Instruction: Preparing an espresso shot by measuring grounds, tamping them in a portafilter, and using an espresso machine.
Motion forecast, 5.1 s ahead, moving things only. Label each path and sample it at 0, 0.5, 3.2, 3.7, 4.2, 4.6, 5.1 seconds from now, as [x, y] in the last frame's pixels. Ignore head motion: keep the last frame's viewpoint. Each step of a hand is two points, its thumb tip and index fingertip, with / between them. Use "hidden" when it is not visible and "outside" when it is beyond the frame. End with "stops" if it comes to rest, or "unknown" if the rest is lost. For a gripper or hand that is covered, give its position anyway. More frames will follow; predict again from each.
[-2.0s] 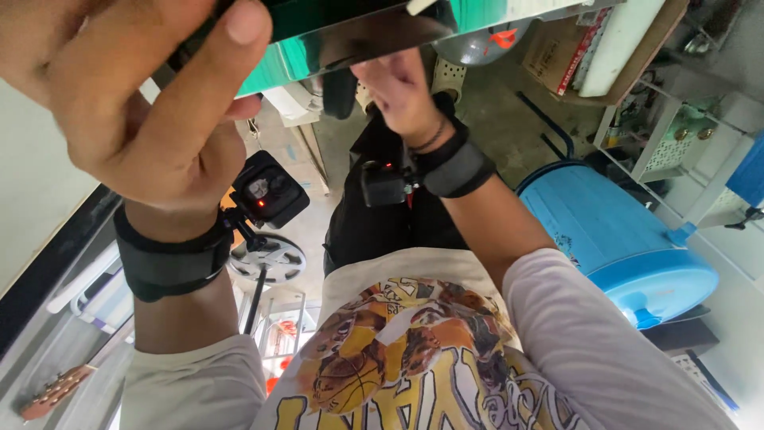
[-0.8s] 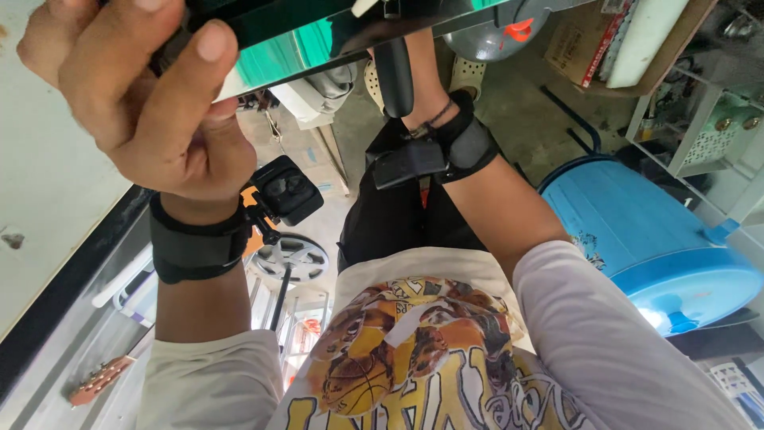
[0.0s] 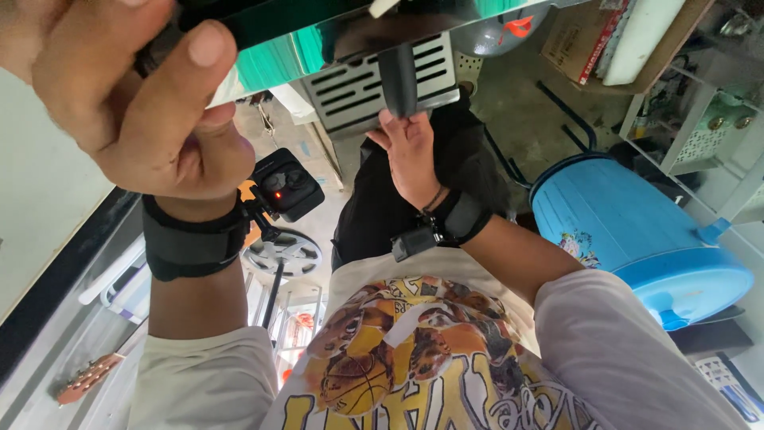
slotted metal drip tray: [380, 81] [287, 95] hidden hidden hidden hidden [210, 63]
left hand: [218, 80]/[226, 53] [234, 87]/[234, 48] [705, 308]/[725, 303] [703, 247]/[724, 239] [707, 186]/[720, 175] [692, 381]/[700, 373] outside
right hand: [385, 116]/[390, 111] [278, 121]/[280, 103] [542, 410]/[542, 421] unknown

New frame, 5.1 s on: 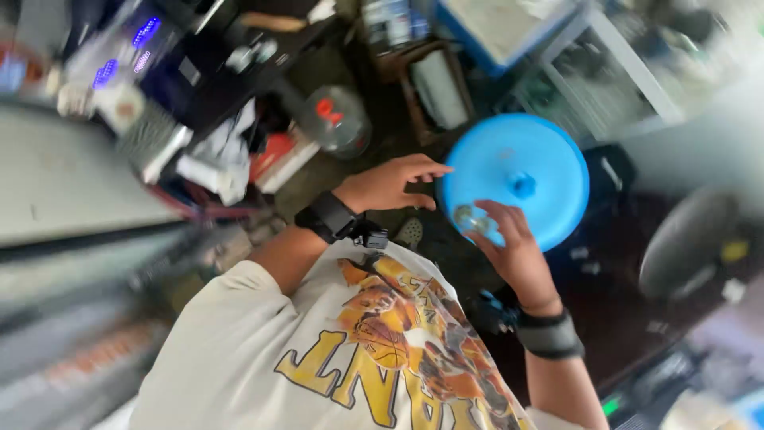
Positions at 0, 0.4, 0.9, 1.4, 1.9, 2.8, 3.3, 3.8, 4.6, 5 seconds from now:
pair of clear shot glasses: [480, 222] [316, 146] [387, 126] [473, 331] [574, 362] [536, 275] [402, 196] [186, 189] [191, 194] [210, 191]
black scale with green display: [639, 392] [639, 392] [639, 392] [639, 392] [639, 392] outside [560, 372] [283, 140] [215, 105] hidden
left hand: [434, 206]/[450, 171] [337, 168]/[336, 116] [378, 157]/[405, 129] [459, 342]/[485, 341] [561, 371]/[579, 360] [533, 289]/[546, 265] [393, 203]/[411, 186] [194, 198]/[196, 177] [192, 192]/[195, 187] [212, 189]/[215, 185]
right hand: [470, 235]/[482, 204] [328, 159]/[304, 125] [376, 141]/[397, 95] [476, 358]/[568, 380] [573, 429]/outside outside [561, 375]/[566, 374] [351, 151]/[364, 145] [241, 84]/[246, 83] [263, 92]/[268, 87]

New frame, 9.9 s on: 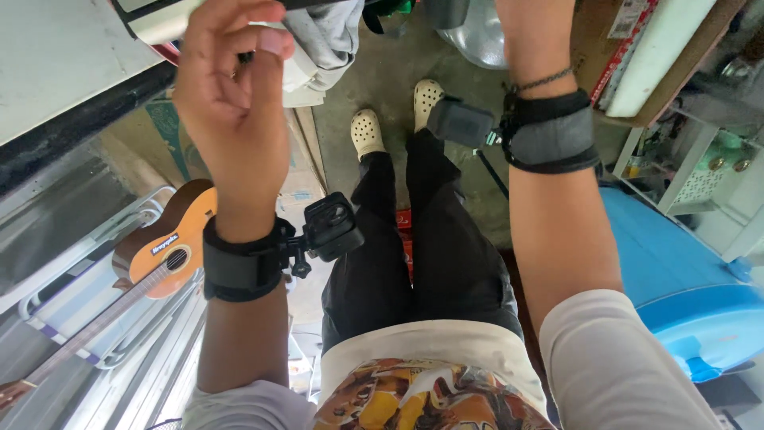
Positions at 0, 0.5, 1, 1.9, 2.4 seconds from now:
left hand: [272, 49]/[249, 8] [79, 13]/[90, 3] unknown
right hand: outside/[492, 7] [483, 96]/[490, 70] [524, 107]/[520, 91] [512, 127]/[511, 105] [515, 156]/[522, 132]

